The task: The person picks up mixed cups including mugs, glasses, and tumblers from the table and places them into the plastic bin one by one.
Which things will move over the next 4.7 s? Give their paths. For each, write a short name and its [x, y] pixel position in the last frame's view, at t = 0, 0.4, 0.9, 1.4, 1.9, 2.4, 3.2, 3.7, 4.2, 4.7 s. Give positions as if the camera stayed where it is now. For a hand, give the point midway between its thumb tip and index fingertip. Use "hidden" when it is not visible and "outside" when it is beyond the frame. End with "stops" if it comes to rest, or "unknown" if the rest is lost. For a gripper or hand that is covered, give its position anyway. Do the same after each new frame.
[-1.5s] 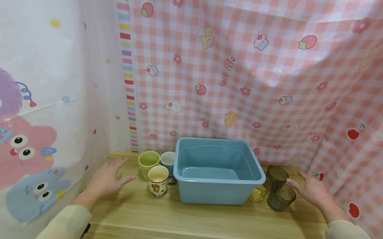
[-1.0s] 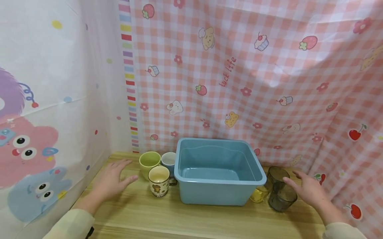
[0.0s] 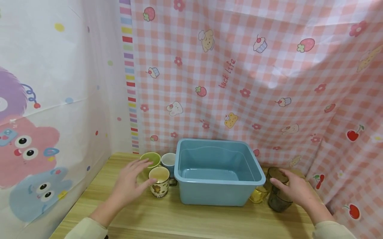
left hand: [156, 168] [162, 169] [170, 171] [176, 173] [181, 174] [184, 177] [184, 175] stops
right hand: [270, 171] [268, 173] [264, 174] [262, 175] [260, 175] [253, 180] [255, 179] [256, 179] [257, 178] [258, 176]

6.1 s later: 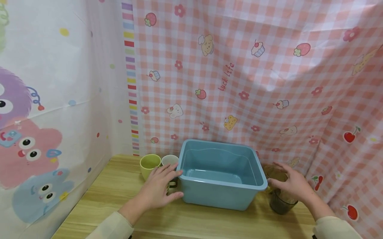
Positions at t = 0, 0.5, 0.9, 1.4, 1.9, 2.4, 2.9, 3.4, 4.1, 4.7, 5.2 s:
yellow transparent glass: [274, 179] [275, 177] [276, 175] [277, 174] [278, 172] [278, 171] [279, 169] [280, 167] [281, 165] [281, 163] [280, 162]
right hand: [265, 168] [268, 166] [270, 164] [272, 163] [272, 162] [274, 160] [275, 158] [276, 156] [276, 155] [277, 153] [277, 151]

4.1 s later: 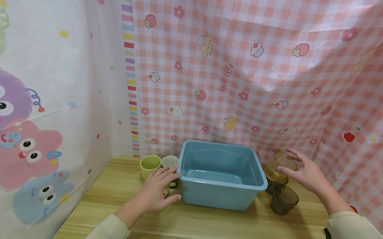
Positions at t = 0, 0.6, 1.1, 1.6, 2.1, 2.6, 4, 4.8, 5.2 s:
yellow transparent glass: [281, 165] [281, 163] [280, 162] [279, 161] [278, 159] [275, 158] [269, 157] [265, 157] [263, 157]
right hand: [276, 155] [277, 153] [277, 151] [277, 150] [275, 149] [272, 148] [266, 146] [263, 147] [261, 147]

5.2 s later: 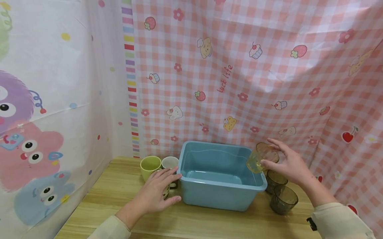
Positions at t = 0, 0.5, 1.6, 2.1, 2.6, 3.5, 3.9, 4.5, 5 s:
yellow transparent glass: [263, 157] [260, 158] [256, 159] [254, 160] [251, 159] [244, 161] [242, 162] [239, 163] [235, 164]
right hand: [260, 148] [257, 148] [254, 148] [252, 149] [248, 150] [242, 151] [240, 152] [236, 153] [232, 154]

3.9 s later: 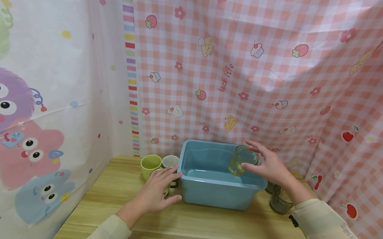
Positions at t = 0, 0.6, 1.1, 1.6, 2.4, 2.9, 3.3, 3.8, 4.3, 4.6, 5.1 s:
yellow transparent glass: [243, 161] [240, 162] [236, 163] [231, 164] [224, 165] [218, 166] [211, 168] [208, 168] [203, 168] [200, 168] [199, 170]
right hand: [241, 151] [237, 152] [233, 154] [228, 155] [221, 156] [216, 158] [210, 160] [207, 160] [202, 160] [199, 159] [197, 160]

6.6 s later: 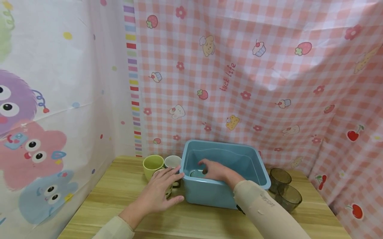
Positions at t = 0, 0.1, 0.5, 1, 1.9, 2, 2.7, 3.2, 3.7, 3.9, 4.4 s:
right hand: [198, 169] [198, 170] [198, 171] [199, 171] [205, 160] [207, 159] [234, 149] [264, 151] [280, 164] [283, 169] [280, 181]

